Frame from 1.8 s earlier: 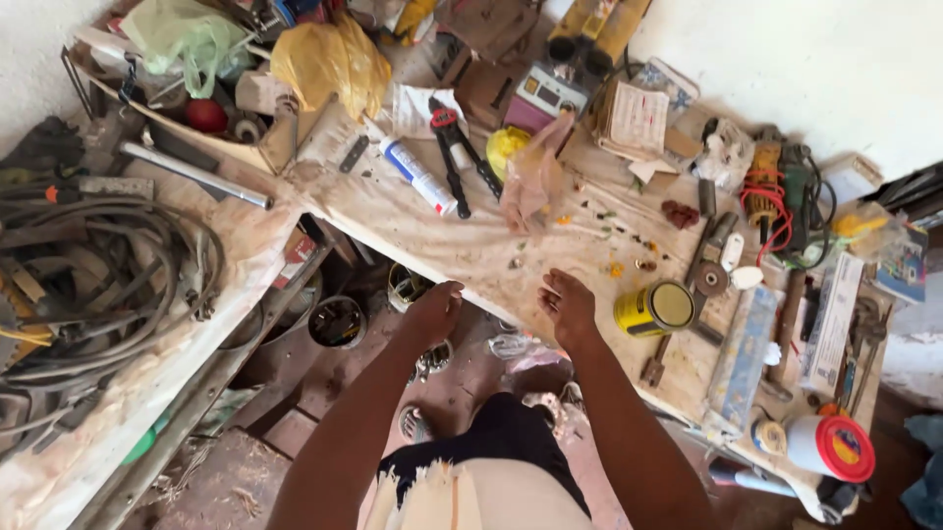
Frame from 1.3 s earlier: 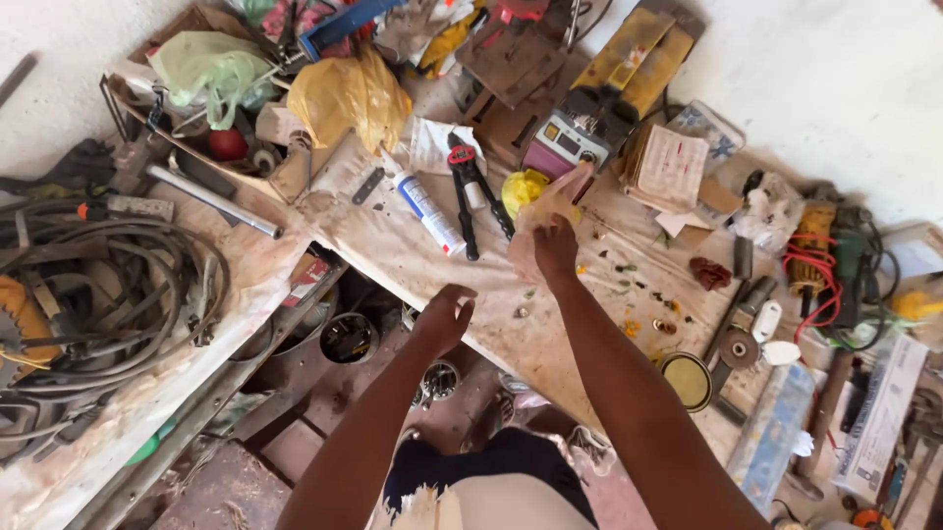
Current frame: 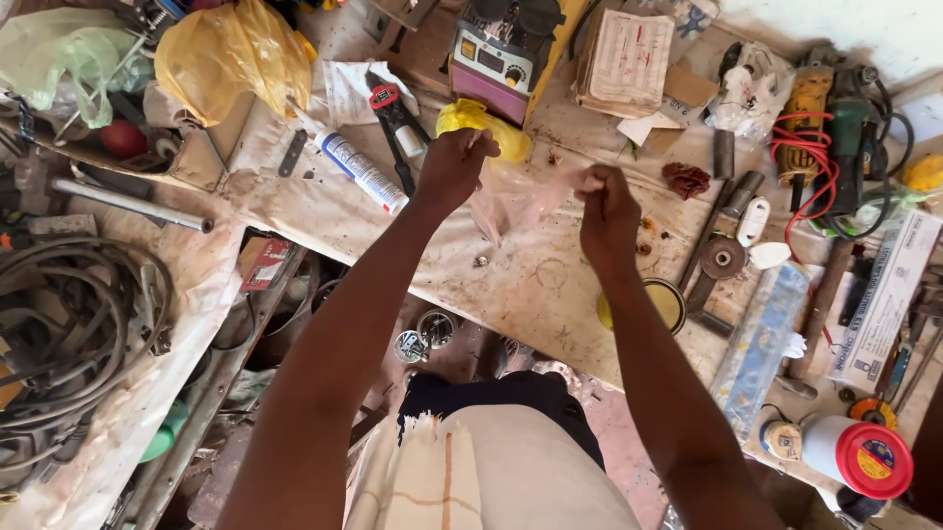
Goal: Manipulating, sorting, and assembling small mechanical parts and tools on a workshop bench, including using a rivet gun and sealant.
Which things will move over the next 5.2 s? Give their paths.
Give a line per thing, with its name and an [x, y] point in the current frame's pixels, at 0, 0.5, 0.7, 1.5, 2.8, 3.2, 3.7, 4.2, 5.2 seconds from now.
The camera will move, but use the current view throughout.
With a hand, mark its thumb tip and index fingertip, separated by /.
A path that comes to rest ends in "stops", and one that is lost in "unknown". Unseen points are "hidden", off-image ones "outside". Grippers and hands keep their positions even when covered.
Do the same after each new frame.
left hand: [488, 135]/[489, 143] [473, 224]/[473, 202] [476, 232]/[470, 203] [467, 243]/[464, 200] [473, 244]/[467, 194] [468, 238]/[460, 193] [473, 245]/[469, 199] [470, 238]/[466, 194] [498, 192]/[494, 184]
right hand: [598, 187]/[590, 172] [594, 240]/[588, 231] [603, 251]/[596, 232] [519, 275]/[525, 234] [486, 211]/[489, 200] [499, 206]/[499, 205] [532, 236]/[534, 223] [574, 211]/[572, 196] [554, 174]/[554, 172]

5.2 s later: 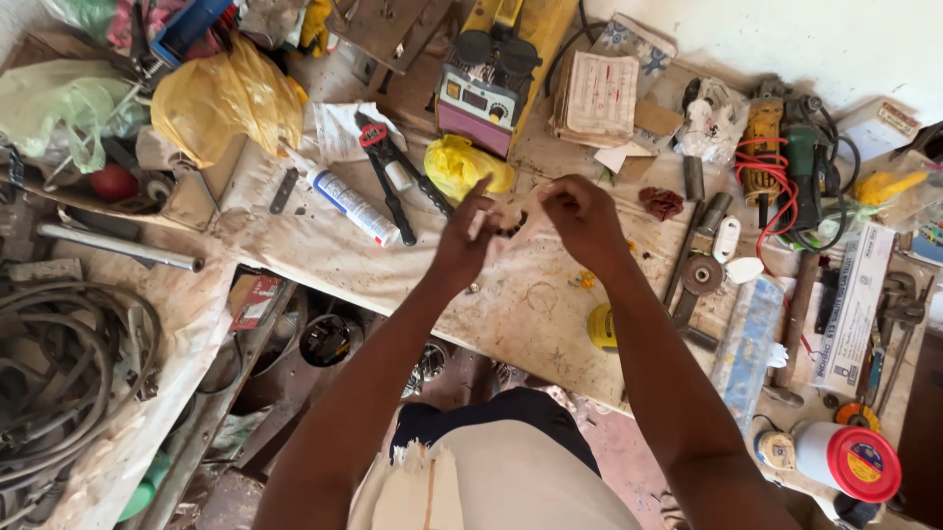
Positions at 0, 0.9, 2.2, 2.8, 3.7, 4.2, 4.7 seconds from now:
translucent pink plastic bag: [519, 221] [529, 251] [556, 271] [550, 256] [541, 233] [530, 251] [526, 252]
left hand: [497, 215]/[493, 208] [526, 288]/[517, 235] [543, 260]/[563, 242] [555, 237]/[578, 250] [513, 213]/[542, 198] [531, 218]/[515, 223] [542, 205]/[524, 223]
right hand: [550, 197]/[550, 196] [515, 253]/[524, 259] [581, 237]/[579, 248] [571, 219]/[557, 220] [575, 228]/[571, 211] [561, 251]/[559, 232] [541, 249]/[546, 229]

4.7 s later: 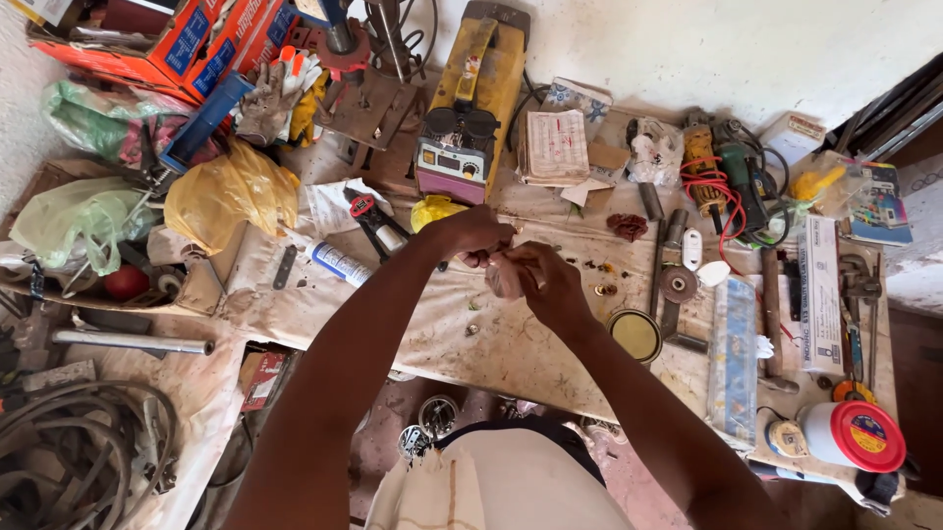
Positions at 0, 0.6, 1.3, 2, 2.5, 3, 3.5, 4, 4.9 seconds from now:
translucent pink plastic bag: [505, 275] [505, 290] [514, 283] [524, 295] [521, 307] [533, 310] [552, 316] [566, 315] [593, 246]
left hand: [512, 234]/[499, 253] [518, 254]/[510, 257] [520, 281]/[518, 256] [524, 265]/[522, 262] [530, 273]/[530, 268] [523, 306]/[530, 291] [544, 311]/[551, 294] [566, 315]/[573, 294] [516, 324]/[513, 304]
right hand: [517, 269]/[518, 250] [513, 266]/[520, 241] [531, 257]/[539, 257] [530, 287]/[539, 274] [538, 282]/[538, 272] [542, 284]/[546, 277] [561, 294]/[556, 283] [578, 294]/[574, 287] [610, 225]/[604, 222]

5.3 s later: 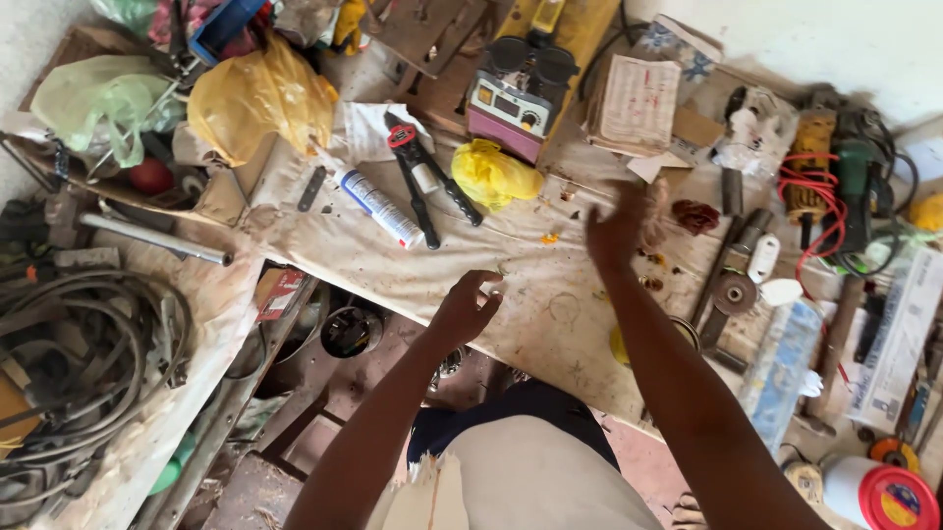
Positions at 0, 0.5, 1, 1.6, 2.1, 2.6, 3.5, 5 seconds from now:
small bright yellow plastic bag: [494, 175] [480, 172] [515, 184] [537, 266] [550, 314] [539, 339] [558, 323] [577, 289]
left hand: [499, 298]/[497, 278] [458, 326]/[455, 307] [455, 318]/[455, 304] [519, 278]/[504, 258] [531, 312]/[535, 290] [517, 331]/[521, 312] [535, 318]/[537, 282] [532, 280]/[531, 249]
right hand: [597, 207]/[610, 183] [495, 186]/[505, 145] [538, 178]/[543, 174] [575, 252]/[568, 253] [620, 290]/[564, 283] [570, 366]/[572, 327] [596, 343]/[591, 312] [615, 292]/[616, 276]

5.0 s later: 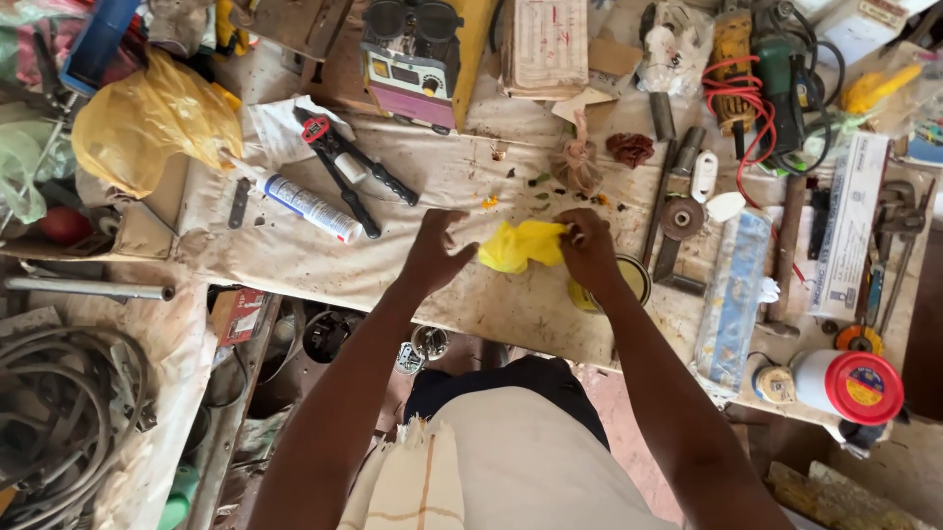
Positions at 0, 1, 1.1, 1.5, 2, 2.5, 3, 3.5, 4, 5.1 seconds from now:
small bright yellow plastic bag: [523, 244] [518, 239] [512, 247] [513, 256] [520, 253] [520, 256] [505, 266] [504, 263] [486, 260] [486, 260]
white packet with red print: hidden hidden hidden [514, 241] [514, 241] [526, 248] [538, 255] [564, 264] [529, 257] [505, 263]
left hand: [475, 246]/[467, 215] [494, 264]/[483, 226] [485, 275]/[474, 231] [482, 289]/[472, 229] [485, 297]/[468, 235] [485, 304]/[466, 244] [478, 268]/[471, 220] [480, 267]/[474, 239] [509, 275]/[509, 249] [496, 262]/[500, 256]
right hand: [562, 238]/[560, 222] [583, 238]/[588, 232] [574, 250]/[583, 248] [569, 256]/[576, 252] [531, 289]/[511, 279] [515, 249]/[515, 236] [540, 255]/[530, 237] [592, 262]/[539, 243] [542, 277]/[527, 232] [517, 299]/[527, 248]

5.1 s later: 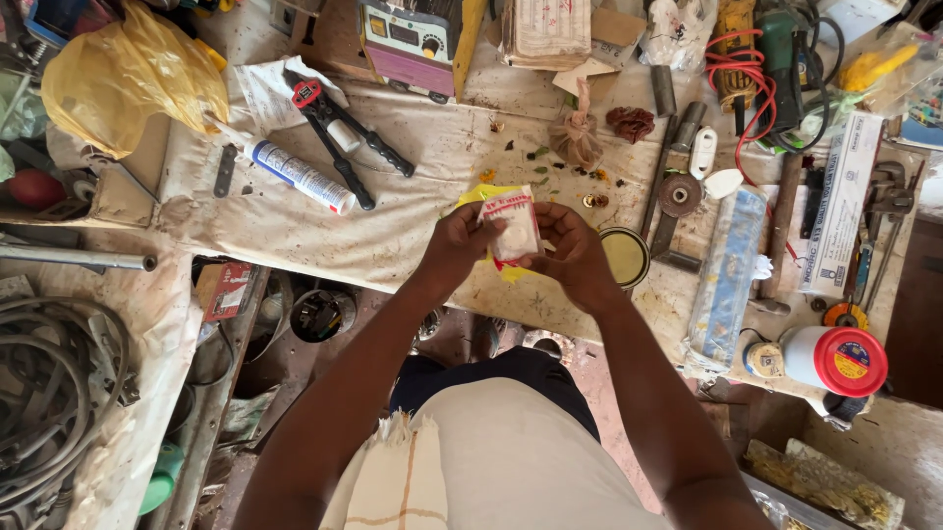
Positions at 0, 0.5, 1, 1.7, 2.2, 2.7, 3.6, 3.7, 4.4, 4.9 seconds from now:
small bright yellow plastic bag: [489, 221] [514, 221] [507, 235] [510, 228] [513, 230] [511, 232] [494, 226] [492, 225] [507, 228] [499, 232]
white packet with red print: [511, 225] [467, 231] [432, 234] [451, 227] [457, 224] [461, 226] [504, 236] [499, 233] [514, 222] hidden
small green and yellow packet: hidden hidden [482, 232] [489, 232] [504, 237] [502, 236] hidden hidden [481, 231] hidden
left hand: [501, 225]/[504, 220] [445, 209]/[456, 215] [408, 212]/[420, 216] [424, 203]/[439, 203] [432, 199]/[445, 206] [441, 200]/[457, 200] [469, 192]/[477, 196] [466, 193]/[479, 196] [447, 219]/[451, 177] [458, 191]/[452, 186]
right hand: [523, 262]/[533, 211] [505, 243]/[504, 223] [486, 246]/[496, 247] [486, 241]/[501, 232] [525, 244]/[528, 238] [537, 235]/[529, 218] [499, 259]/[511, 216] [498, 257]/[508, 213] [559, 218]/[570, 220] [546, 205]/[553, 197]

